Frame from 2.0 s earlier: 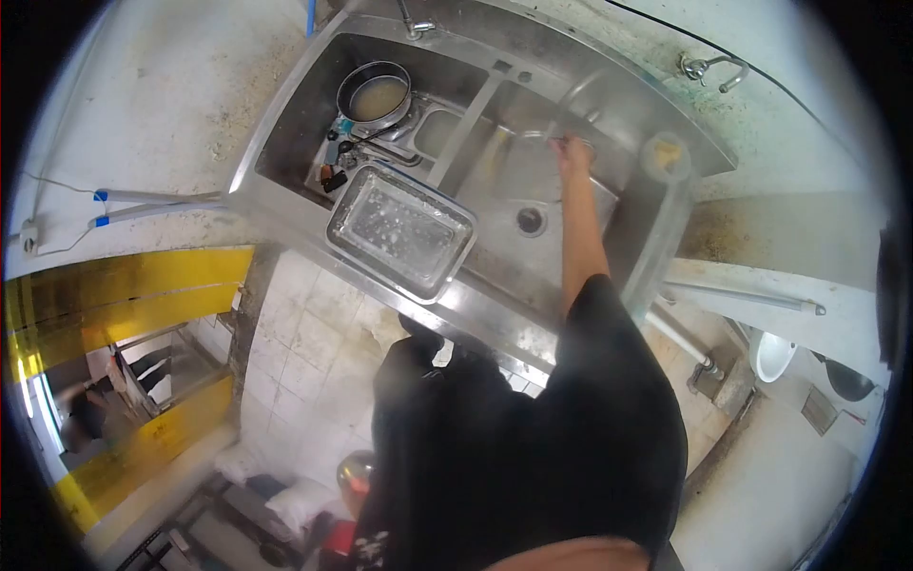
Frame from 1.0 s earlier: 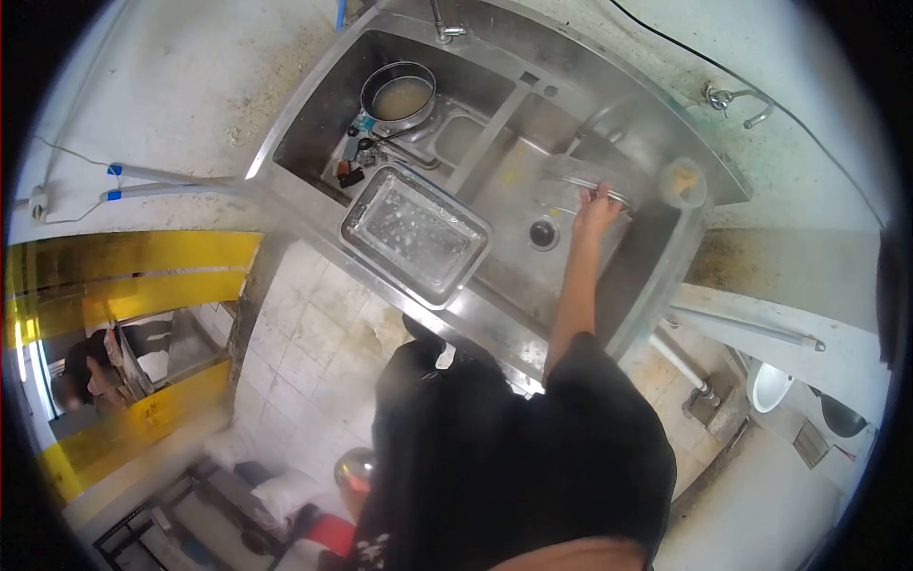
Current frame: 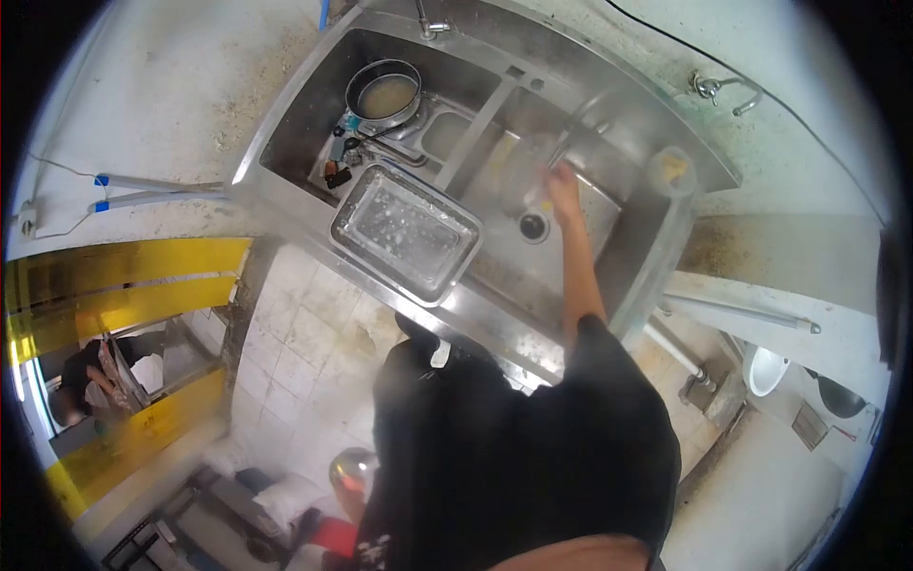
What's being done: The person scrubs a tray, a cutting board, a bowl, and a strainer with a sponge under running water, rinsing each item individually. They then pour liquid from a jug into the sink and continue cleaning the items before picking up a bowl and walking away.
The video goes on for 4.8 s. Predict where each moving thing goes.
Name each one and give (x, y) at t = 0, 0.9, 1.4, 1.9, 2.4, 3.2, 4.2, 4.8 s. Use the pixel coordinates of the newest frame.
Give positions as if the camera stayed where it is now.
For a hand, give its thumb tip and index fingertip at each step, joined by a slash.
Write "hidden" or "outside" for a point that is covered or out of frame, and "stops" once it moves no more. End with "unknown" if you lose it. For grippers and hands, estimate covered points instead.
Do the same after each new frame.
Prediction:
round steel bowl: (352, 470) (346, 466) (353, 469) (309, 465) (239, 414) (258, 464) (300, 430) (310, 418)
rectangular wire mesh strainer: (529, 171) (555, 176) (526, 155) (537, 192) (330, 270) (227, 434) (277, 390) (290, 371)
left hand: (327, 478)/(338, 468) (331, 471)/(340, 466) (339, 477)/(345, 474) (306, 467)/(310, 467) (238, 429)/(235, 420) (234, 459)/(215, 435) (259, 407)/(267, 418) (264, 399)/(275, 406)
right hand: (541, 166)/(541, 161) (573, 151)/(577, 149) (572, 157)/(576, 155) (566, 186)/(577, 179) (343, 286)/(349, 241) (220, 423)/(217, 417) (333, 216)/(332, 211) (354, 178)/(358, 175)

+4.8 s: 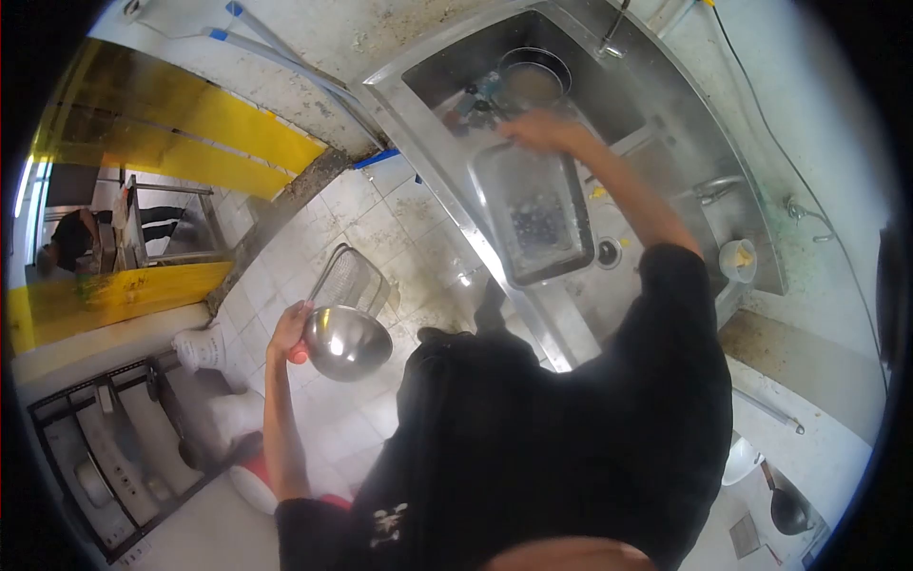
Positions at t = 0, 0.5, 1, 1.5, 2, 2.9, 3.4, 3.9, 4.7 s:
rectangular wire mesh strainer: (348, 287) (346, 277) (348, 282) (354, 277) (349, 283) (346, 296) (345, 296) (341, 308) (340, 314)
rectangular steel tray: (532, 211) (664, 273) (622, 213) (632, 217) (638, 212) (636, 208) (657, 200) (656, 225) (604, 252)
left hand: (308, 304)/(313, 316) (303, 293)/(312, 305) (303, 294)/(312, 307) (307, 293)/(318, 302) (305, 300)/(317, 306) (304, 314)/(316, 320) (302, 314)/(313, 320) (300, 329)/(315, 337) (303, 338)/(310, 344)
right hand: (517, 137)/(518, 136) (710, 240)/(712, 230) (653, 196)/(656, 193) (654, 203)/(661, 208) (670, 221)/(664, 215) (673, 216)/(666, 214) (659, 191)/(662, 194) (661, 218)/(670, 226) (645, 226)/(642, 215)

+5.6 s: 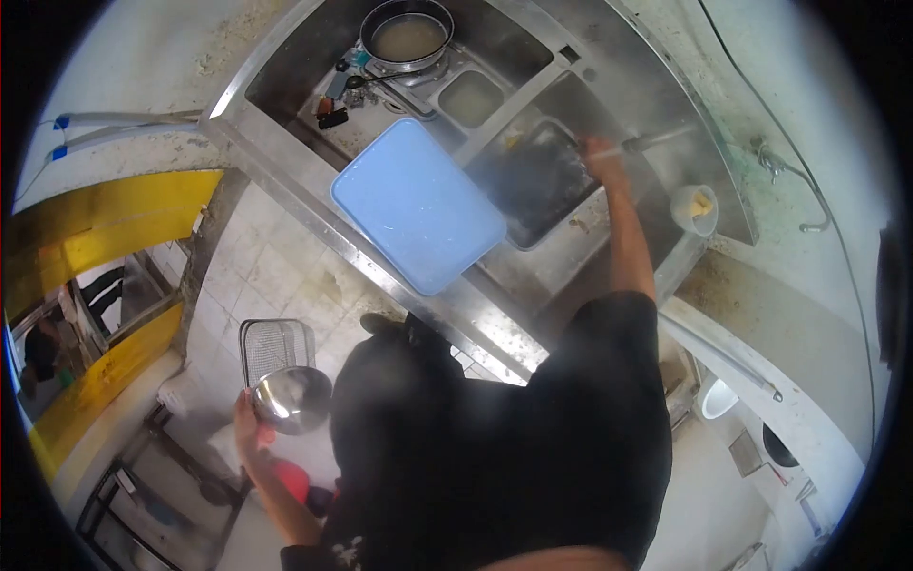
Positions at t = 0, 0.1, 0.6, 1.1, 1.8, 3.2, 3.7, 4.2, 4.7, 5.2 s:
round steel bowl: (292, 400) (291, 399) (287, 393) (296, 402) (286, 397) hidden (246, 494) (235, 489) (212, 486) (169, 463)
rectangular wire mesh strainer: (277, 355) (276, 354) (272, 350) (280, 361) (270, 350) hidden (242, 497) (238, 495) (217, 493) (173, 470)
rectangular steel tray: (536, 183) (551, 185) (583, 189) (550, 208) (582, 173) hidden (154, 443) (174, 468) (177, 464) hidden
right hand: (581, 145)/(578, 137) (589, 146)/(585, 140) (633, 153)/(634, 150) (593, 171)/(594, 162) (585, 160)/(593, 161) unknown

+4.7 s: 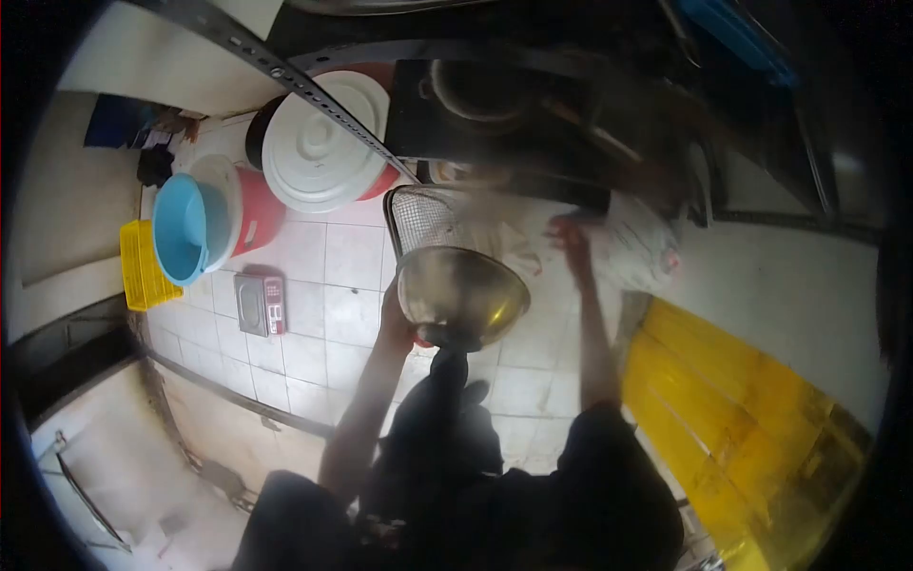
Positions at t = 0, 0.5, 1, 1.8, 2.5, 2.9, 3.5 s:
round steel bowl: (461, 298) (598, 428) (577, 502) (527, 563) outside outside outside
rectangular wire mesh strainer: (442, 228) (608, 371) (551, 496) (510, 559) outside outside outside
left hand: (406, 281)/(420, 269) (570, 393)/(581, 394) (563, 497)/(549, 499) (537, 564)/(525, 564) outside outside outside
right hand: (561, 229)/(555, 227) (516, 491)/(507, 481) (435, 560)/(434, 555) outside outside stops

